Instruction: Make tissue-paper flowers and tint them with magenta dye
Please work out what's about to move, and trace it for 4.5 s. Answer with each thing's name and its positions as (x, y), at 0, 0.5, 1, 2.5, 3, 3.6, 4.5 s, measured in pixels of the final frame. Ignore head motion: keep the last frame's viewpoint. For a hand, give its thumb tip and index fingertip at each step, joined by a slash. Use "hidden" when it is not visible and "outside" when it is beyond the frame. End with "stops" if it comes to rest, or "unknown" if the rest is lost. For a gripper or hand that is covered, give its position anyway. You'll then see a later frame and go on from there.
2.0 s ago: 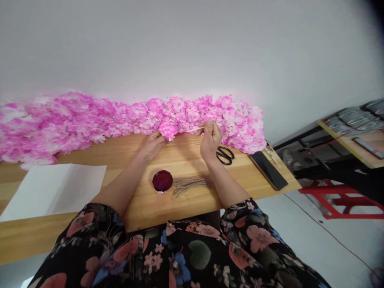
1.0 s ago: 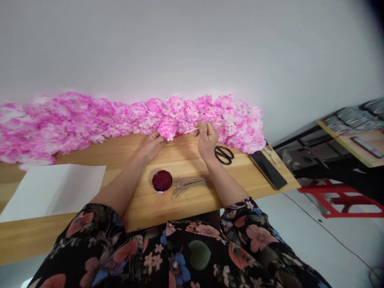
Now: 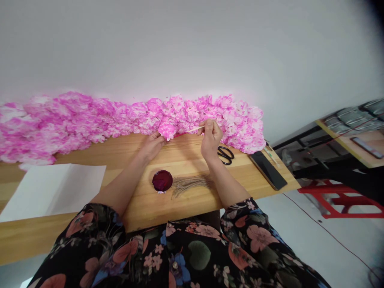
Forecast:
pink tissue-paper flower: (167, 129) (167, 129) (168, 135) (169, 138) (171, 137) (171, 137) (169, 132)
thin wooden dye brush: (192, 129) (189, 133) (194, 127) (184, 126) (185, 125) (185, 126) (188, 128)
right hand: (210, 117)/(199, 127) (209, 117)/(198, 128) (216, 115)/(203, 124) (198, 120)/(194, 123) (196, 120)/(195, 124) (198, 119)/(196, 125) (206, 117)/(198, 124)

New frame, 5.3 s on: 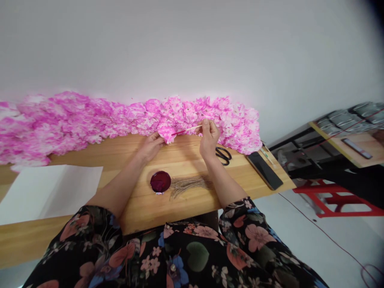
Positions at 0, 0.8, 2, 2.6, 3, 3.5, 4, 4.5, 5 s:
thin wooden dye brush: (188, 130) (190, 129) (185, 130) (188, 129) (186, 137) (168, 162) (167, 184) (168, 187) (169, 194)
right hand: (206, 117)/(198, 127) (207, 117)/(199, 126) (204, 118)/(196, 127) (207, 117)/(198, 126) (206, 119)/(194, 131) (178, 144)/(173, 155) (168, 194)/(165, 190) (168, 199)/(167, 194) (182, 148)/(179, 153)

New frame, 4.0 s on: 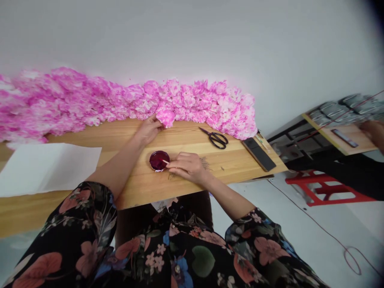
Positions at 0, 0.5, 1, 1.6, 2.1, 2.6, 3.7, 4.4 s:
pink tissue-paper flower: (166, 116) (165, 114) (166, 115) (170, 122) (171, 125) stops
thin wooden dye brush: (166, 162) (167, 164) (169, 170) stops
left hand: (167, 123)/(162, 118) (166, 123)/(162, 119) (166, 125)/(162, 120) (172, 128)/(168, 123) stops
right hand: (167, 170)/(164, 168) (167, 174)/(167, 171) (180, 129)/(178, 135) (173, 128)/(170, 125) (173, 128)/(174, 128) stops

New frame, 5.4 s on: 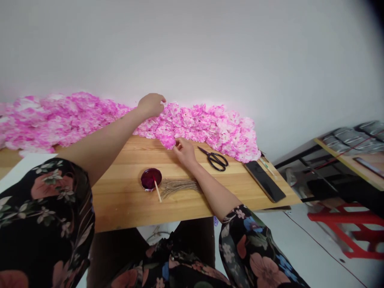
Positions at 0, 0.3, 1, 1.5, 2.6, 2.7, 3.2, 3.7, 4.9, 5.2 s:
pink tissue-paper flower: (168, 141) (167, 141) (188, 117) (160, 100) (164, 111) (164, 111) (163, 109) (163, 109) (165, 105) (163, 105)
right hand: (173, 146)/(171, 146) (173, 146)/(171, 146) (191, 121)/(187, 117) (172, 102)/(165, 102) (174, 104)/(168, 111) (174, 104)/(169, 111) (174, 102)/(162, 97) (195, 136)/(189, 133) (165, 106)/(157, 97) (161, 105)/(153, 93)

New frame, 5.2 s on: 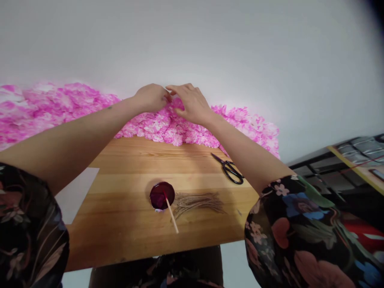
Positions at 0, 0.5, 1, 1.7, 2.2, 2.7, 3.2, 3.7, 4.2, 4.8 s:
left hand: (164, 100)/(169, 102) (164, 104)/(166, 106) (159, 106)/(162, 109) (151, 117)/(154, 114) (148, 139)/(151, 137) (156, 131)/(159, 130) (156, 129)/(161, 127) stops
right hand: (173, 104)/(164, 89) (171, 108)/(164, 93) (177, 103)/(168, 89) (199, 124)/(194, 115) (182, 139)/(179, 137) (167, 136)/(162, 130) (166, 113)/(161, 114) (150, 106)/(154, 106) (155, 109)/(150, 108) (154, 106)/(151, 103)

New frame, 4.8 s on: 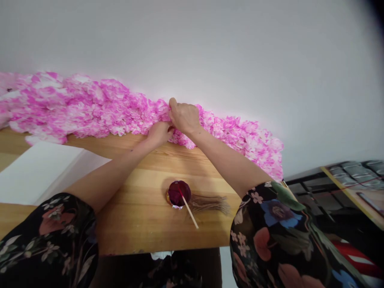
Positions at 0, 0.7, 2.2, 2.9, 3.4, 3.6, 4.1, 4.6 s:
black scissors: hidden hidden hidden (234, 177) (250, 190) (257, 192) stops
white tissue paper sheet: (47, 172) (47, 172) (47, 172) (47, 172) (51, 171) (50, 171) (80, 174) (103, 172)
left hand: (172, 129)/(174, 130) (169, 131)/(175, 127) (164, 153)/(162, 145) (88, 177)/(93, 169) (102, 179)/(97, 177) (105, 173)/(101, 174) (165, 147)/(161, 147) (175, 145)/(177, 143)
right hand: (175, 108)/(170, 106) (191, 121)/(188, 114) (222, 167)/(215, 164) (240, 182)/(235, 173) (249, 192)/(241, 183) (230, 189)/(222, 182) (186, 149)/(178, 154) (189, 149)/(184, 156)

